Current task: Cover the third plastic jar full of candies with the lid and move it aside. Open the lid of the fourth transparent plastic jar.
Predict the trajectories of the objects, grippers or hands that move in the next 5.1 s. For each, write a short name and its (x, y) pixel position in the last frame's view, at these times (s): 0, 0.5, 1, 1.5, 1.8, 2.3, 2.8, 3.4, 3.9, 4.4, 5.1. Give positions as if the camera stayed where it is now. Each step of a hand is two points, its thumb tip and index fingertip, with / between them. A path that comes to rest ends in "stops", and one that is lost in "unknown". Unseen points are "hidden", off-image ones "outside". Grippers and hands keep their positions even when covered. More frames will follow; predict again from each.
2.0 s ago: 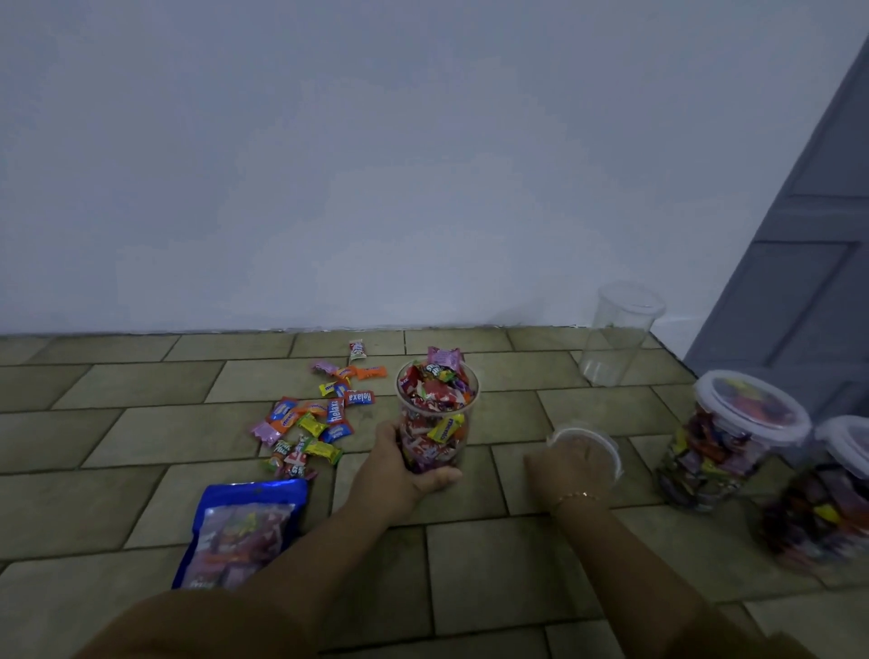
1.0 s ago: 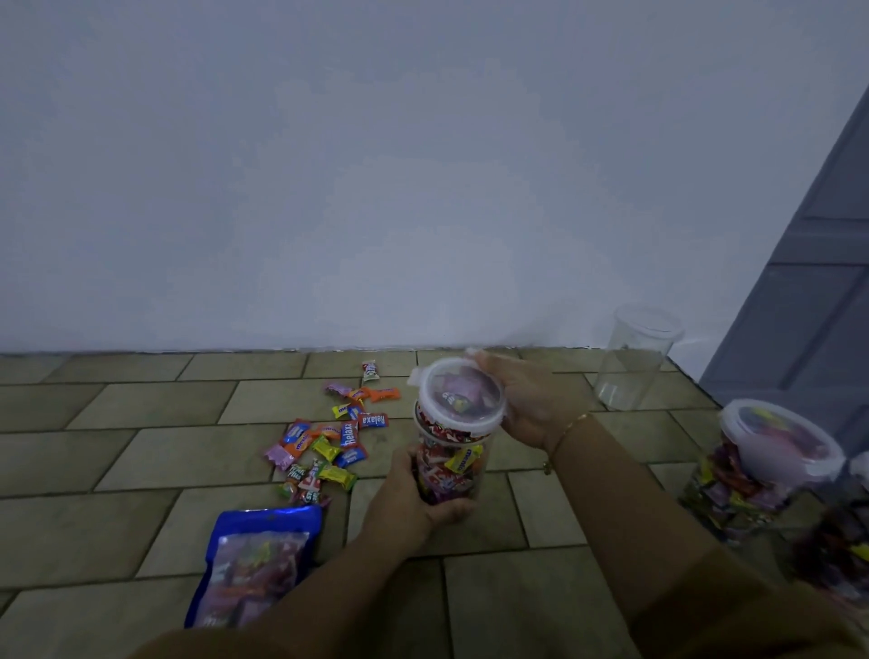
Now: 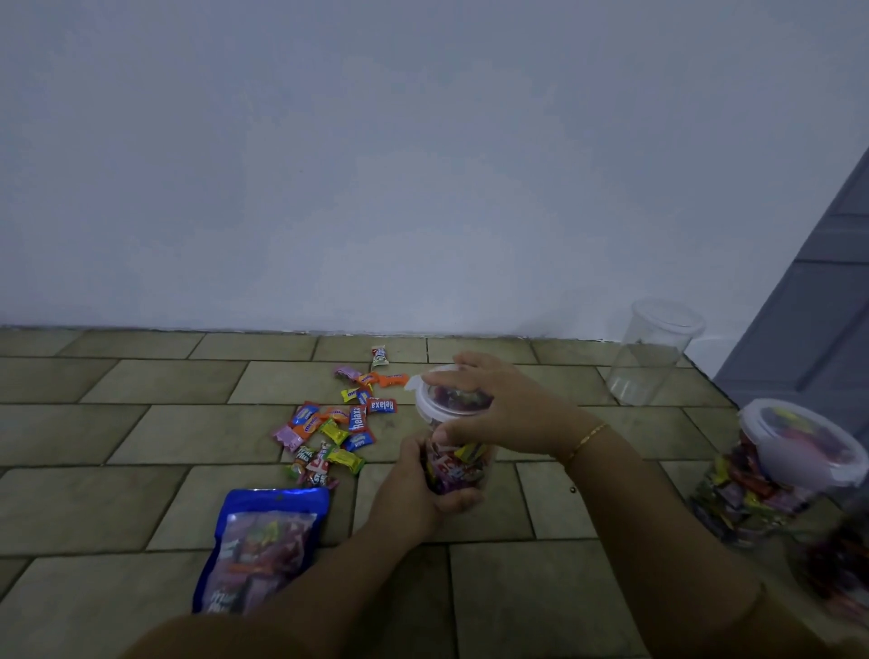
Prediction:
clear plastic jar full of candies: (455, 450) (456, 450) (454, 452) (458, 452) (469, 462) (468, 455) (470, 456) (537, 441) (671, 430) (677, 420) (677, 420)
round clear clip lid: (456, 394) (461, 395) (461, 397) (466, 398) (468, 399) (471, 401) (475, 402) (546, 394) (689, 380) (697, 377) (697, 377)
clear plastic jar: (650, 356) (650, 356) (650, 356) (650, 356) (650, 356) (650, 356) (650, 356) (650, 356) (650, 356) (652, 344) (594, 365)
round clear clip lid: (668, 317) (668, 317) (668, 317) (668, 317) (668, 317) (668, 317) (668, 317) (668, 317) (668, 317) (669, 313) (603, 327)
left hand: (483, 495)/(438, 435) (483, 496)/(439, 441) (481, 497)/(439, 443) (476, 466)/(423, 400) (458, 420)/(421, 354) (458, 425)/(417, 371) (511, 450)/(436, 371) (568, 438)/(527, 378) (702, 410)/(653, 359) (659, 289)/(627, 307) (582, 305)/(560, 327)
right hand: (436, 426)/(419, 373) (445, 441)/(420, 386) (445, 442)/(421, 384) (446, 434)/(429, 382) (442, 410)/(431, 372) (504, 357)/(502, 318) (537, 350)/(500, 344) (523, 388)/(532, 369) (655, 373)/(679, 376) (678, 320)/(691, 313) (619, 318)/(657, 325)

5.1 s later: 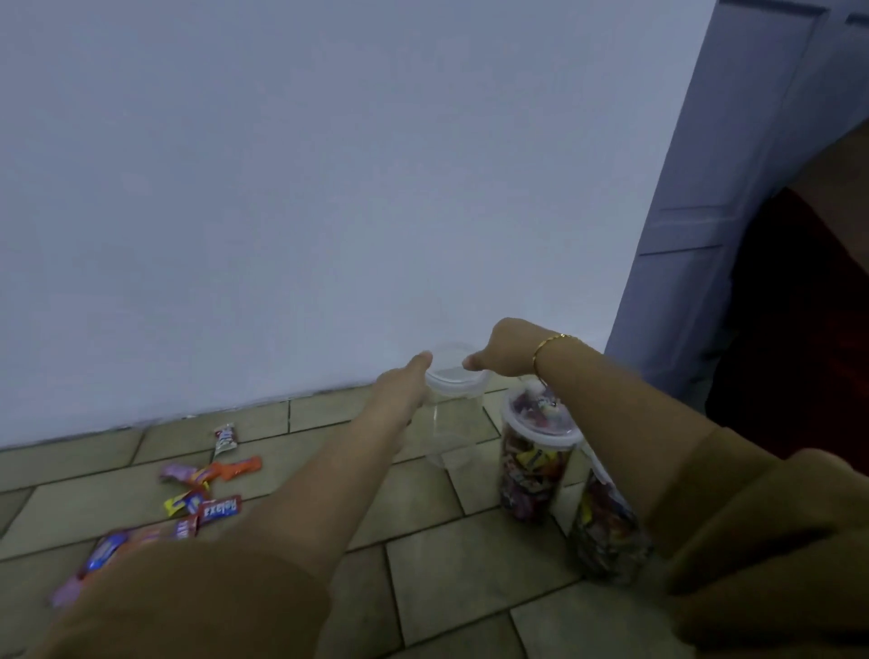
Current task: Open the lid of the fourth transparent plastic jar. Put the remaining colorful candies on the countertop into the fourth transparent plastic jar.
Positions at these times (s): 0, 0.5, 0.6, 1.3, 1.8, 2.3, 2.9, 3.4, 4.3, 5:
clear plastic jar: (455, 409) (373, 493) (356, 511) (298, 599) (285, 589) stops
round clear clip lid: (455, 367) (370, 450) (349, 468) (286, 538) (274, 521) (279, 520) (450, 586) (441, 598) (460, 588) (460, 588)
handful of colorful wrapped candies: (109, 554) (109, 554) (109, 554) (109, 554) (109, 554) (109, 554) (109, 554) (109, 554) (109, 554) (118, 569)
left hand: (426, 349)/(415, 372) (357, 436)/(339, 480) (341, 459)/(331, 480) (262, 549)/(242, 547) (232, 551)/(230, 530) (219, 567)/(169, 542) (421, 654)/(424, 636) outside/(411, 640) outside (123, 618)/(115, 520)
right hand: (465, 358)/(499, 361) (381, 423)/(416, 439) (359, 442)/(367, 458) (293, 484)/(309, 544) (300, 462)/(306, 495) (314, 462)/(334, 481) (482, 595)/(464, 559) (430, 607)/(424, 581) outside/(158, 616) outside/(126, 552)

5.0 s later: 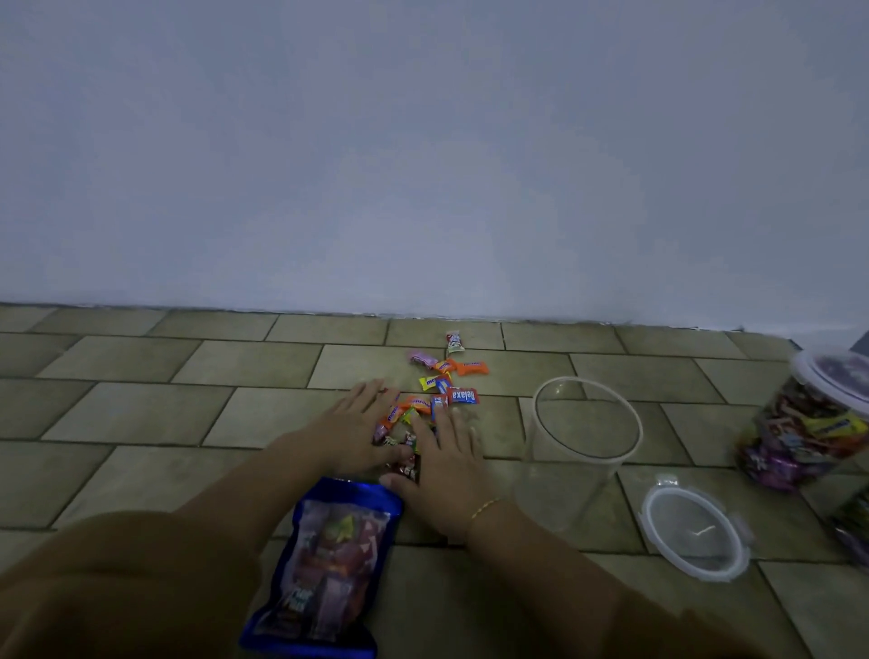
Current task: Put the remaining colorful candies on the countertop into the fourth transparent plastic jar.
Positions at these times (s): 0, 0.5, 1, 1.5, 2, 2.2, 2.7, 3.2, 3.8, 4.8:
handful of colorful wrapped candies: (395, 417) (410, 421) (412, 430) (427, 415) (473, 336) (511, 314) (516, 341) (518, 352) (530, 359) (555, 504)
handful of red and purple wrapped candies: (410, 459) (430, 450) (466, 466) (479, 513) (549, 478) (665, 380) (628, 370) (617, 382) (607, 384) (588, 394)
left hand: (417, 451)/(396, 380) (431, 428)/(428, 407) (436, 430)/(418, 417) (452, 413)/(442, 404) (496, 314)/(484, 304) (538, 284)/(529, 283) (542, 310)/(547, 317) (532, 315)/(537, 327) (547, 338)/(565, 345) (545, 341)/(569, 341)
right hand: (384, 469)/(414, 405) (398, 451)/(427, 423) (441, 453)/(445, 434) (450, 518)/(447, 516) (529, 460)/(529, 452) (646, 346)/(669, 341) (640, 344)/(637, 346) (633, 354)/(639, 357) (632, 358)/(638, 361) (655, 349)/(629, 380)

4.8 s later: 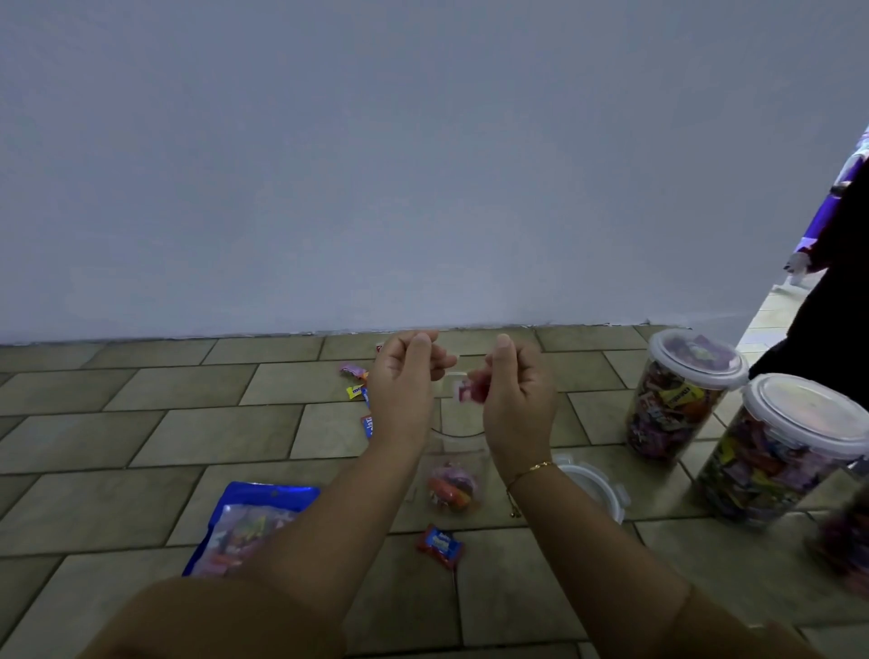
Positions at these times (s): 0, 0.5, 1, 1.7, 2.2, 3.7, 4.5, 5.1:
handful of red and purple wrapped candies: (481, 386) (463, 478) stops
red and blue wrapped candy: (440, 546) (440, 546) (440, 546) (445, 537) (458, 418) (449, 476) stops
bunch of blue and yellow wrapped candies: (363, 402) (363, 402) (363, 402) (363, 402) (363, 402) (383, 394) stops
bunch of orange and purple wrapped candies: (357, 372) (357, 372) (357, 372) (357, 372) (357, 372) (357, 372) (381, 354) (391, 360)
left hand: (421, 339)/(439, 337) (418, 345)/(440, 343) (383, 378)/(397, 372) (389, 462)/(402, 455) (383, 426)/(395, 424) (408, 385)/(347, 368) (393, 392)/(363, 364) (396, 392)/(379, 370)
right hand: (505, 338)/(486, 366) (477, 346)/(461, 372) (506, 357)/(498, 374) (430, 535)/(442, 514) (453, 426)/(475, 407) (402, 374)/(406, 348) (364, 370)/(351, 362) (383, 365)/(373, 359)

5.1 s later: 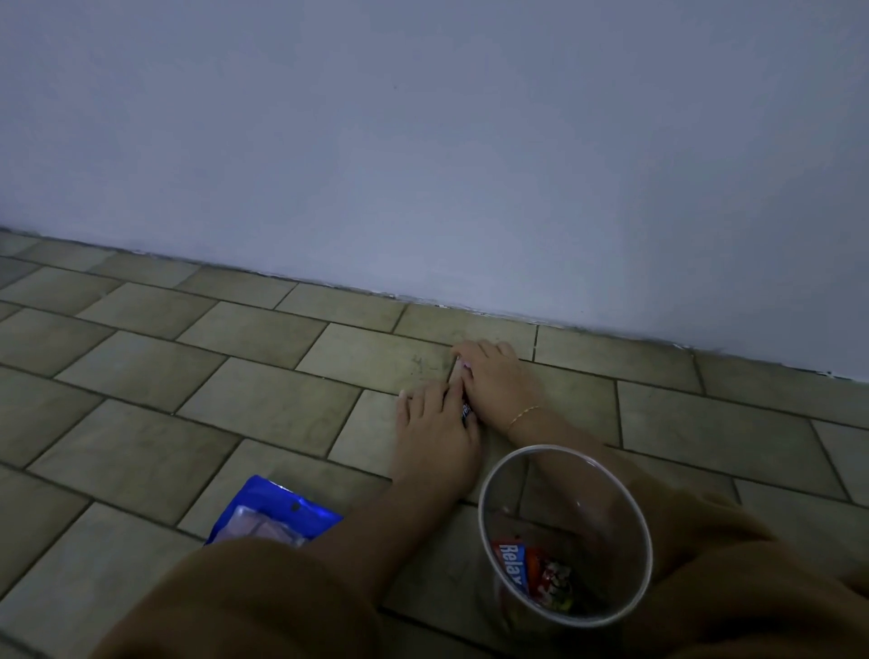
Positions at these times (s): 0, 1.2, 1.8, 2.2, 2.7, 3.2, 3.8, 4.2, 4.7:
clear plastic jar: (554, 557) (554, 557) (554, 557) (554, 557) (554, 557) (554, 557) (556, 578) (561, 589) (570, 585)
bunch of blue and yellow wrapped candies: (455, 409) (422, 413) (511, 429) (517, 455) (509, 490) (532, 658) stops
bunch of orange and purple wrapped candies: (474, 371) (699, 502) (697, 431) (670, 450) (655, 440) (657, 438) (608, 489) (556, 581) (556, 581)
left hand: (472, 408)/(459, 368) (444, 393)/(435, 430) (527, 306)/(535, 376) (548, 342)/(549, 408) (594, 391)/(586, 381) (510, 351)/(552, 390) (612, 650)/(559, 494) outside/(558, 478) (473, 588)/(387, 427)
right hand: (466, 361)/(455, 349) (726, 431)/(687, 469) (699, 403)/(736, 389) (682, 436)/(710, 427) (666, 439)/(686, 425) (673, 438)/(693, 425) (677, 407)/(672, 412) (659, 439)/(659, 457) (752, 395)/(670, 441)

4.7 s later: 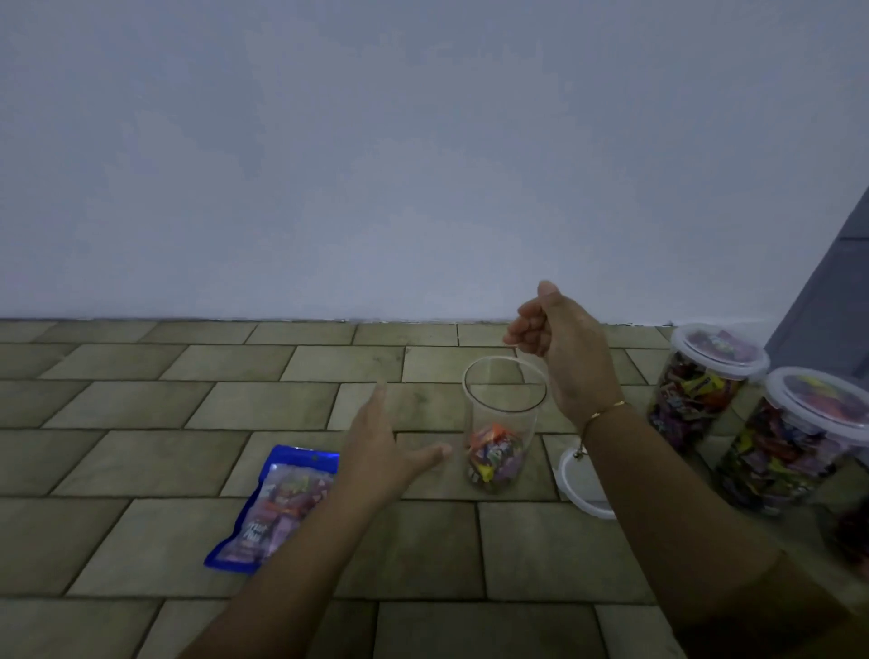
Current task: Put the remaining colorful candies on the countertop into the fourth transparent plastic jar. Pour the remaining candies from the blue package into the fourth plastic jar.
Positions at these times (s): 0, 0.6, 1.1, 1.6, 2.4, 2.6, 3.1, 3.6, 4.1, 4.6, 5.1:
blue candy pouch: (276, 510) (294, 511) (402, 524) (504, 542) (541, 589) (549, 581) (519, 596) (526, 566) (531, 568) (531, 532) (511, 525)
left hand: (451, 446)/(378, 375) (362, 489)/(281, 413) (465, 569)/(378, 427) (547, 605)/(479, 452) (530, 516)/(526, 513) (530, 496)/(530, 503) (520, 508)/(519, 509) (512, 504)/(497, 511) (510, 483)/(504, 470) (553, 564)/(494, 456) (550, 567)/(472, 450)
right hand: (542, 283)/(521, 311) (365, 398)/(369, 418) (427, 465)/(412, 493) (509, 512)/(503, 522) (540, 516)/(543, 521) (544, 500)/(553, 518) (524, 507)/(534, 519) (514, 484)/(529, 503) (518, 462)/(524, 472) (534, 463)/(540, 488) (499, 489)/(517, 519)

